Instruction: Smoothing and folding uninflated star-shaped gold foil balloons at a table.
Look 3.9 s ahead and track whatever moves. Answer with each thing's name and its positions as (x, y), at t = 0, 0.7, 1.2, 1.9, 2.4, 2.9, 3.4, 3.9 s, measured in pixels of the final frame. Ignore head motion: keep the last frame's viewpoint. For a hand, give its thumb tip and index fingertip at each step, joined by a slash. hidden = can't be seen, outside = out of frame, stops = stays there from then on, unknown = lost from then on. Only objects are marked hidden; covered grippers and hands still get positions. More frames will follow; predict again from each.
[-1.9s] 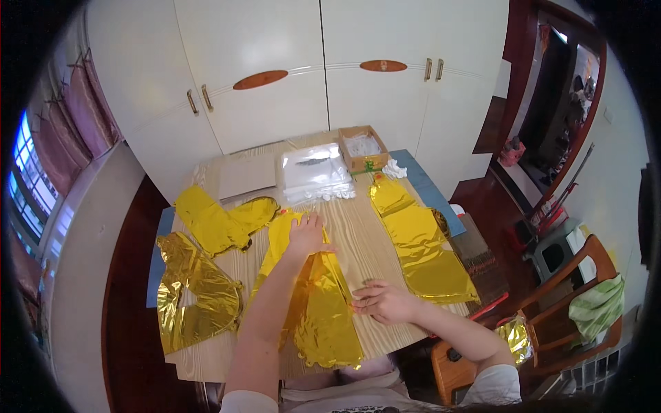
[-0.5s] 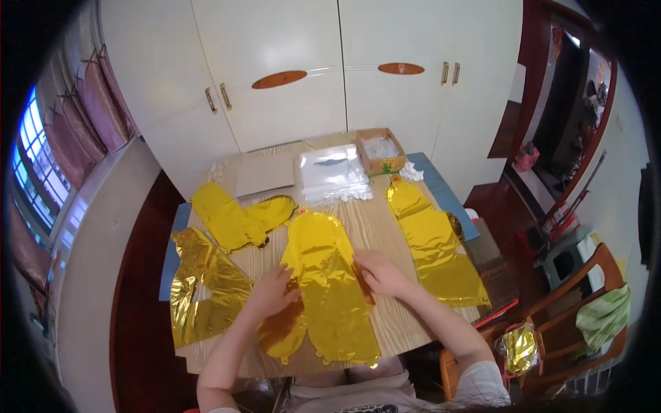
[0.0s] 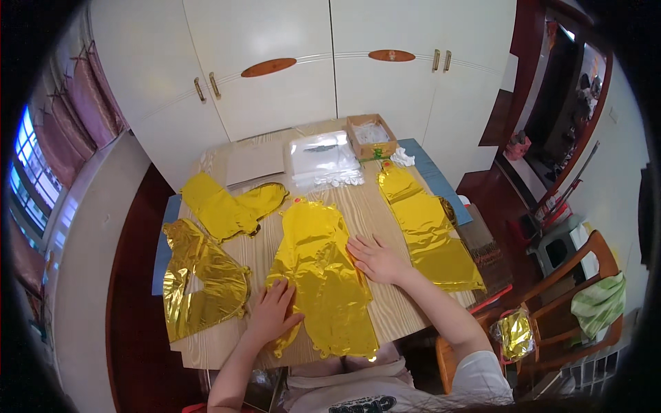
gold foil balloon: (319, 277) (324, 277) (324, 281) (324, 289) (328, 287) (331, 286) stops
left hand: (301, 316)/(290, 286) (306, 309)/(299, 280) (310, 316)/(302, 287) (305, 308)/(290, 279) (310, 303)/(300, 274) (312, 299)/(305, 271) stops
right hand: (358, 263)/(350, 246) (357, 254)/(359, 232) (346, 238)/(347, 221) (346, 246)/(343, 232) (347, 245)/(346, 227) (348, 242)/(350, 219) (348, 245)/(351, 220) (363, 292)/(362, 262)

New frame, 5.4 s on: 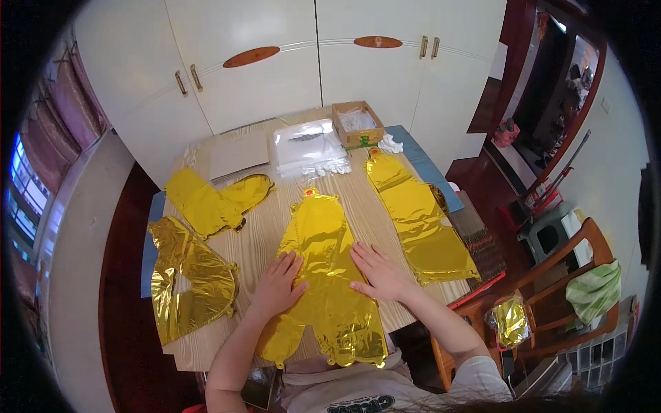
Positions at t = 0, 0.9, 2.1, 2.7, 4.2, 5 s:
left hand: (304, 284)/(298, 258) (284, 304)/(261, 274) (315, 313)/(308, 315) (326, 323)/(319, 325) (315, 288)/(308, 253) (319, 306)/(312, 260)

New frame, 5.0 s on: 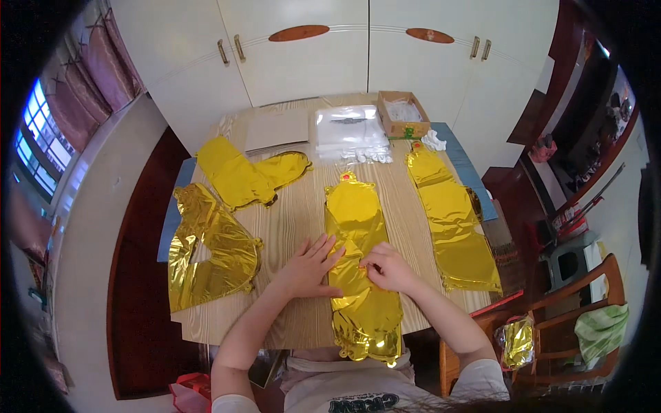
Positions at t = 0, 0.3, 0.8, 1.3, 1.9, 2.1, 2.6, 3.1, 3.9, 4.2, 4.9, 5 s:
left hand: (340, 295)/(340, 247) (336, 306)/(339, 251) (333, 311)/(336, 252) (348, 292)/(347, 246) unknown
right hand: (371, 268)/(364, 265) (371, 270)/(363, 265) (370, 270)/(362, 265) (369, 270)/(361, 266) (368, 271)/(360, 266) (367, 271)/(359, 266) (368, 271)/(358, 264) (369, 277)/(352, 273) (366, 278)/(352, 274) (368, 278)/(353, 274) (360, 289)/(348, 283) (352, 308)/(339, 301)

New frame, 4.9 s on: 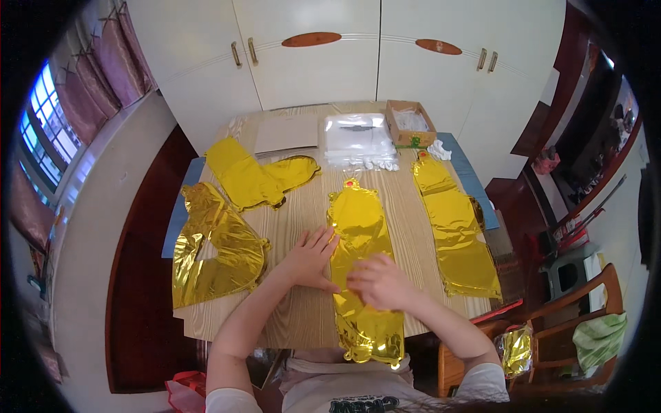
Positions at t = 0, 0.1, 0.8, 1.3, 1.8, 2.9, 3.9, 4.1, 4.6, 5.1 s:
gray cardboard sheet: (287, 133) (287, 133) (287, 133) (287, 133) (287, 133) (287, 133) (287, 133) (289, 132) (288, 130) (378, 206)
left hand: (336, 291)/(333, 236) (335, 291)/(333, 236) (337, 268)/(328, 218) (335, 260)/(325, 213) (360, 300)/(371, 264) unknown
right hand: (365, 292)/(353, 286) (356, 310)/(343, 303) (351, 326)/(334, 317) (353, 364)/(341, 341) (388, 370)/(381, 358) (401, 359)/(398, 358) (414, 320)/(425, 303) (414, 321)/(425, 305) (413, 320)/(424, 305) (424, 245)/(419, 232)

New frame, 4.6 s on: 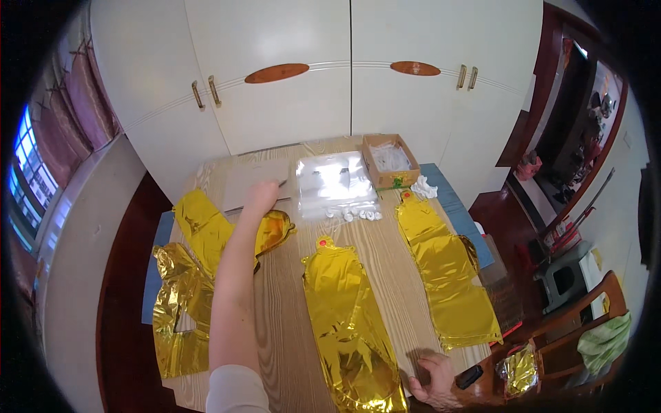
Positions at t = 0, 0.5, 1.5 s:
gray cardboard sheet: (256, 183) (360, 306) (348, 321)
left hand: (276, 189)/(272, 190) (354, 326)/(362, 317) (330, 338)/(340, 319)
right hand: (409, 378)/(420, 363) (415, 310)/(409, 293) (372, 315)/(372, 291)

